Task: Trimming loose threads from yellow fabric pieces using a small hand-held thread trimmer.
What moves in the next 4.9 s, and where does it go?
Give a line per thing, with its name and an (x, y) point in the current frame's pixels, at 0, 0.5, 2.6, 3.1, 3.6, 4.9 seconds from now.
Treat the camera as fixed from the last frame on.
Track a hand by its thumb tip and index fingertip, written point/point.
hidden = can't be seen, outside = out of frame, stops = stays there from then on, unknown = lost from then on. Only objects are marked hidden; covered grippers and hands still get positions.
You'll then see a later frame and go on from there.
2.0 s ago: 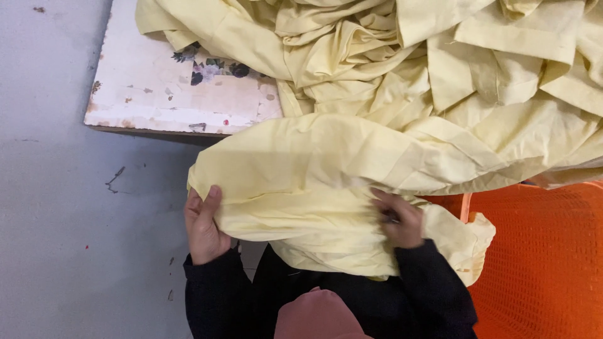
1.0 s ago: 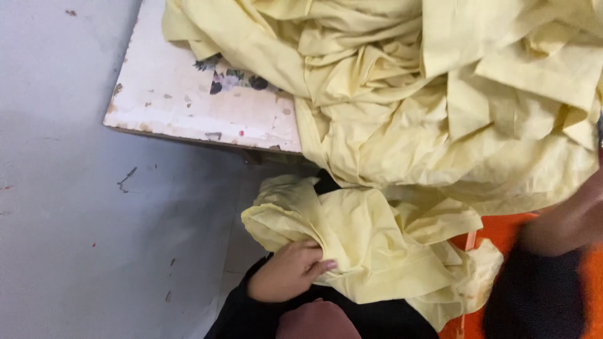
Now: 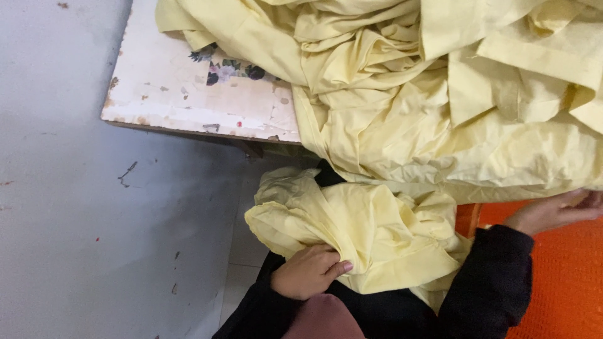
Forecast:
yellow button-up shirt: (363, 235) (347, 237) (368, 251) (367, 254) (354, 254) (363, 252)
black and teal thread trimmer: hidden hidden hidden (507, 329) (455, 263) (464, 201)
left hand: (350, 265)/(334, 273) (367, 307)/(341, 309) (283, 180)/(284, 183) (283, 196)/(284, 200) (323, 228)/(317, 228) (329, 219)/(318, 218)
right hand: (584, 193)/(600, 194) (349, 211)/(348, 194) unknown

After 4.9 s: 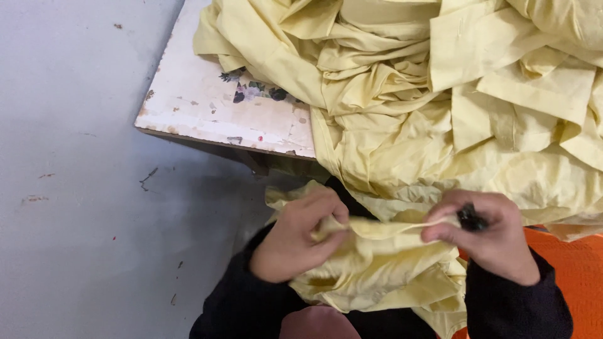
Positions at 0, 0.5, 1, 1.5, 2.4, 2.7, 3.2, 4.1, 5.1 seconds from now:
yellow button-up shirt: (377, 259) (371, 247) (354, 239) (356, 230) (353, 229) (360, 247) (366, 229) (359, 225) (364, 231)
black and teal thread trimmer: (470, 218) (435, 289) (409, 263) (406, 234) (390, 235) (407, 265) (429, 261) (402, 244) (410, 255)
left hand: (348, 226)/(338, 224) (329, 205)/(318, 221) (328, 211)/(330, 192) (353, 237)/(345, 216) (358, 237)/(353, 218) (355, 237)/(354, 224) (358, 231)/(367, 204) (364, 233)/(366, 207) (354, 225)/(358, 202)
right hand: (423, 233)/(425, 224) (423, 239)/(416, 241) (389, 251)/(387, 234) (386, 243)/(411, 216) (376, 241)/(384, 223) (381, 272)/(405, 247) (414, 235)/(417, 237) (390, 253)/(403, 235) (385, 250)/(392, 238)

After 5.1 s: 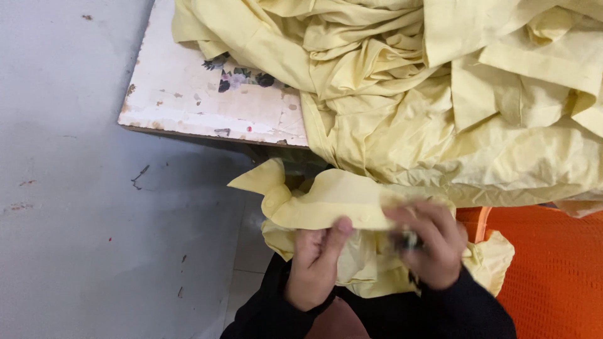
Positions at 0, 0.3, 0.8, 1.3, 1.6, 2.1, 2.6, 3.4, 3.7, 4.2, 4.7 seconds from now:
yellow button-up shirt: (356, 221) (372, 242) (349, 219) (357, 228) (363, 228) (370, 234) (359, 218) (376, 235) (369, 230) (390, 227) (380, 229)
black and teal thread trimmer: (407, 242) (456, 222) (421, 268) (403, 225) (440, 229) (430, 233) (404, 234) (430, 229) (404, 239) (441, 246) (417, 232)
left hand: (343, 217)/(348, 191) (329, 189)/(346, 237) (365, 219)/(378, 213) (350, 226)/(369, 201) (328, 237)/(345, 232) (364, 219)/(370, 194) (367, 222)/(375, 197) (359, 210)/(348, 243) (358, 213)/(357, 250) (385, 226)/(391, 204) (362, 223)/(367, 236)
right hand: (381, 238)/(388, 225) (424, 217)/(418, 232) (401, 236)/(401, 227) (386, 232)/(403, 212) (438, 208)/(430, 206) (403, 246)/(421, 211) (388, 240)/(395, 226) (407, 245)/(430, 213) (372, 247)/(404, 217) (427, 222)/(438, 215) (404, 239)/(419, 218)

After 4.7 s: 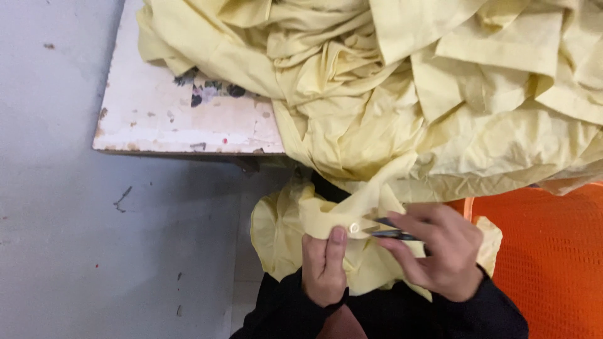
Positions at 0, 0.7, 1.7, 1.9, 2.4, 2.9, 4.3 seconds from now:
yellow button-up shirt: (358, 231) (355, 219) (359, 229) (365, 228) (349, 219) stops
black and teal thread trimmer: (394, 230) (378, 234) (454, 250) (422, 262) (420, 237) (399, 233) (405, 232)
left hand: (339, 227)/(347, 238) (344, 234)/(358, 230) (347, 212)/(354, 196) (356, 218)/(363, 205) (369, 224)/(350, 205) (372, 226)/(349, 212) (377, 230)/(371, 218)
right hand: (382, 238)/(395, 217) (365, 242)/(372, 223) (433, 234)/(430, 233) (398, 236)/(412, 235) (401, 254)/(421, 225) (391, 240)/(397, 225) (396, 239)/(413, 224)

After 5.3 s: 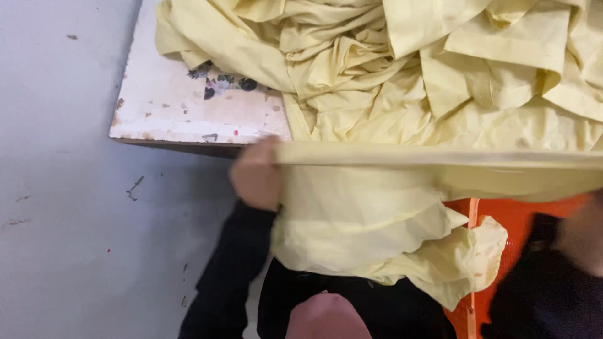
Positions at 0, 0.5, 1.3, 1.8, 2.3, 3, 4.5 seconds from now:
yellow button-up shirt: (372, 212) (348, 194) (357, 173) (388, 186) (377, 197) (375, 227) (333, 227)
black and teal thread trimmer: hidden hidden (538, 184) (524, 180) (490, 174) (445, 209) (383, 193)
left hand: (276, 152)/(275, 147) (239, 134)/(260, 129) (279, 31)/(327, 27) (430, 238)/(437, 230) (292, 187)/(291, 193) (352, 190)/(354, 195) (167, 186)/(181, 202)

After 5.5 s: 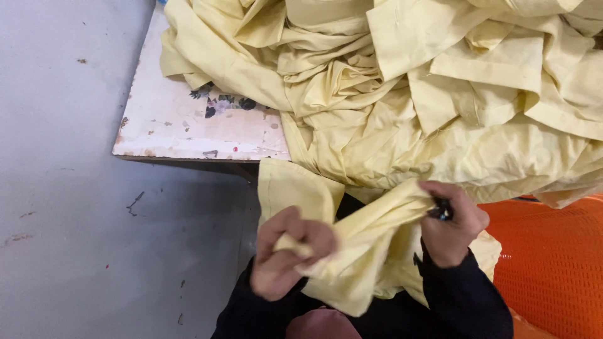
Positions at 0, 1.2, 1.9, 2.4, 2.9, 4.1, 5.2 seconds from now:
yellow button-up shirt: (358, 240) (366, 225) (364, 237) (362, 234) (355, 237) (366, 226) (394, 228)
black and teal thread trimmer: (441, 209) (516, 195) (486, 227) (421, 240) (472, 222) (522, 232) (521, 243)
left hand: (311, 250)/(296, 255) (296, 153)/(281, 179) (288, 170)/(276, 184) (369, 243)/(372, 254) (286, 206)/(297, 195) (333, 256)/(323, 248) (399, 206)/(390, 204)
right hand: (428, 192)/(427, 185) (481, 195)/(478, 188) (446, 237)/(450, 232) (408, 218)/(393, 207) (437, 218)/(438, 220) (512, 217)/(499, 203) (477, 249)/(476, 211)

